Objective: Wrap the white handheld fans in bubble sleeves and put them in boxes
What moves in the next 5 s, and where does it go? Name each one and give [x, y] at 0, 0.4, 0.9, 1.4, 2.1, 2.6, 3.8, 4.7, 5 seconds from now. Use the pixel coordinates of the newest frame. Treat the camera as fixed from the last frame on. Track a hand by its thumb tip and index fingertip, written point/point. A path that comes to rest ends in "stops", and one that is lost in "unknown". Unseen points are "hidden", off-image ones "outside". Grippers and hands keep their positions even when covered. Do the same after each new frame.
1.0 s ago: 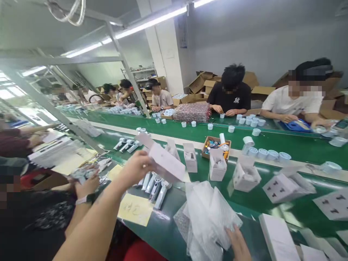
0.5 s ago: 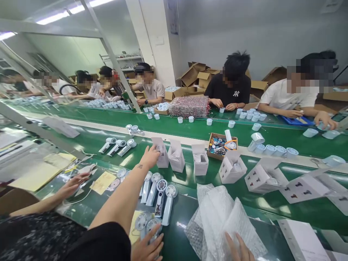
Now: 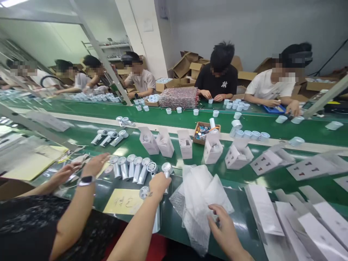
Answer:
white product box: [265, 209] [265, 209] [265, 209] [265, 209] [265, 209] [265, 209] [234, 214] [241, 215] [240, 213]
white handheld fan: [200, 199] [264, 224] outside outside outside [253, 248] [254, 210] [264, 224] [256, 224]
bubble wrap sleeve: [219, 197] [220, 196] [237, 215] [242, 210] [254, 238] [259, 252] [250, 207] [267, 224] [258, 223]
right hand: [208, 215]/[207, 206] [261, 216]/[256, 214] outside/[274, 251] [262, 244]/[251, 237] [274, 254]/outside outside/[268, 260] [248, 226]/[249, 199] [247, 234]/[242, 213] [251, 241]/[249, 210]

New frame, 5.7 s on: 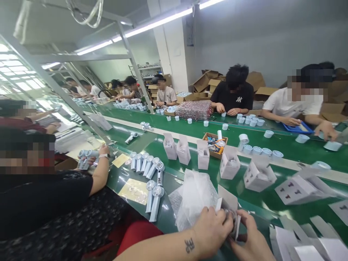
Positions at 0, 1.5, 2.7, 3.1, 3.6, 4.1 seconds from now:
white product box: [228, 216] [165, 143] stops
white handheld fan: [150, 196] [144, 193] [233, 255] outside [235, 252] [259, 252]
bubble wrap sleeve: hidden hidden [224, 213] [231, 207] [233, 244] [257, 252]
left hand: [224, 234]/[229, 216] [146, 201]/[146, 208] [216, 213]/[216, 218] [223, 241]/[229, 251] [245, 236]/[239, 234] outside/[269, 242]

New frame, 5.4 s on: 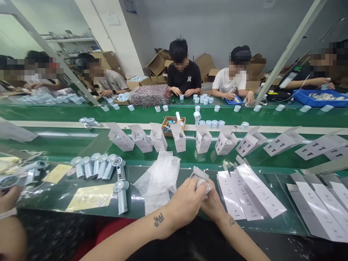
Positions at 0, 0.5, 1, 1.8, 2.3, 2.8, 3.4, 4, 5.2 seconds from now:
white product box: [201, 183] [202, 190] [201, 188] [85, 148] [103, 139] [117, 138] stops
white handheld fan: [202, 186] [205, 190] [203, 189] [79, 146] hidden hidden hidden hidden hidden
white handheld fan: [122, 196] [122, 196] [122, 196] [122, 196] [122, 196] [116, 199] [199, 207] [185, 220] [200, 217]
bubble wrap sleeve: [202, 186] [205, 189] [202, 187] [79, 146] hidden hidden hidden hidden hidden
bubble wrap sleeve: hidden hidden hidden hidden [177, 170] [177, 170] [177, 170] [175, 173] [193, 183]
left hand: [204, 194]/[207, 185] [192, 195]/[200, 176] [196, 196]/[200, 174] [79, 155]/[72, 159] [95, 145]/[98, 145] [125, 196]/[127, 203] [154, 219]/[160, 219] [166, 193]/[168, 187] [188, 197]/[188, 201]
right hand: [196, 196]/[201, 182] [197, 196]/[203, 177] [202, 196]/[203, 177] [159, 218]/[151, 197] unknown

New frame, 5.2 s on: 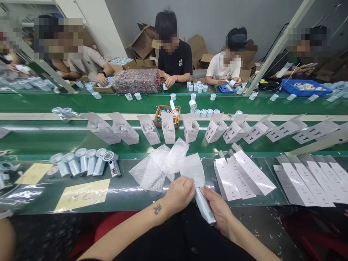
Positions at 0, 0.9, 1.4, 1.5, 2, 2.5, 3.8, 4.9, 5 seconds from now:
white handheld fan: [203, 202] [202, 190] [201, 169] [200, 169] [203, 170] stops
white handheld fan: [112, 164] [112, 164] [106, 163] [108, 162] [192, 175] [197, 190] [207, 193] [203, 197] [201, 196]
bubble wrap sleeve: [192, 172] [198, 189] [201, 170] [199, 171] [203, 169] stops
bubble wrap sleeve: [176, 156] [176, 156] [176, 156] [176, 156] [178, 156] [185, 165] [177, 158] [184, 163] [185, 160]
left hand: [190, 185]/[190, 189] [208, 213]/[210, 217] [121, 165]/[113, 161] [119, 163]/[108, 160] [169, 169]/[173, 169] [181, 171]/[182, 175] [184, 164]/[183, 160] [186, 176]/[189, 177] [187, 175]/[191, 176]
right hand: [199, 186]/[201, 187] [210, 178]/[203, 184] [202, 172]/[207, 172] [196, 174]/[202, 172] [190, 167]/[190, 171] [194, 181]/[189, 178] [203, 183]/[202, 181] [196, 185]/[194, 181] [196, 185]/[193, 176]

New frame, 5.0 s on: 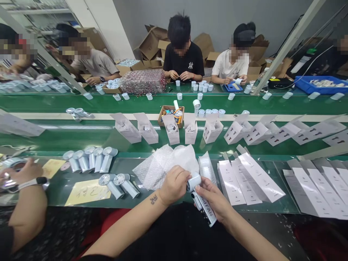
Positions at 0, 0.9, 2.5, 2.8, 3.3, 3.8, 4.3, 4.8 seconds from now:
white handheld fan: [202, 199] [198, 205] hidden [191, 197] [191, 177] [195, 171] stops
white handheld fan: [127, 186] [127, 186] [127, 186] [127, 186] [123, 187] [181, 178] [186, 188] [194, 192]
bubble wrap sleeve: [186, 161] [183, 167] [180, 178] [191, 197] [191, 177] [195, 171] stops
bubble wrap sleeve: hidden hidden [176, 160] [176, 160] [176, 160] [176, 160] [178, 161] [180, 170]
left hand: [187, 177]/[191, 178] [185, 186]/[189, 189] [181, 193]/[185, 194] [175, 194]/[181, 199] [132, 188]/[127, 191] [171, 183]/[170, 187] [178, 172]/[179, 176] [185, 185]/[184, 174]

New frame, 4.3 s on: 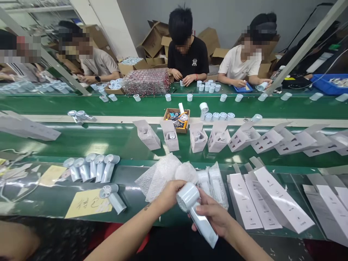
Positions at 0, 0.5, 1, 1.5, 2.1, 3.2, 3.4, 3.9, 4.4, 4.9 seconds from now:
white handheld fan: [197, 212] [208, 220] [210, 236] [208, 232] [210, 238] [191, 188] [189, 182] stops
white handheld fan: [113, 199] [113, 199] [113, 199] [113, 199] [113, 199] [181, 195] [189, 198] [198, 206] [198, 209] [184, 226]
bubble wrap sleeve: [185, 175] [190, 189] [192, 190] [194, 187] [197, 218] [189, 187] [188, 183] stops
bubble wrap sleeve: hidden hidden hidden hidden [175, 170] [175, 170] [176, 168] [154, 174] [162, 179] [169, 180]
left hand: [187, 189]/[187, 194] [197, 211]/[194, 194] [194, 203]/[196, 205] [181, 206]/[185, 204] [190, 222]/[193, 225] [169, 184]/[170, 192] [167, 159]/[165, 162] [150, 163]/[150, 163] [161, 194]/[159, 192] [171, 211]/[173, 208]
right hand: [198, 209]/[191, 191] [207, 208]/[200, 206] [203, 232]/[198, 205] [203, 223]/[201, 203] [205, 220]/[213, 225] [176, 186]/[176, 184] [184, 188]/[183, 190] [194, 197]/[195, 198] [195, 208]/[193, 197] [185, 250]/[171, 205]

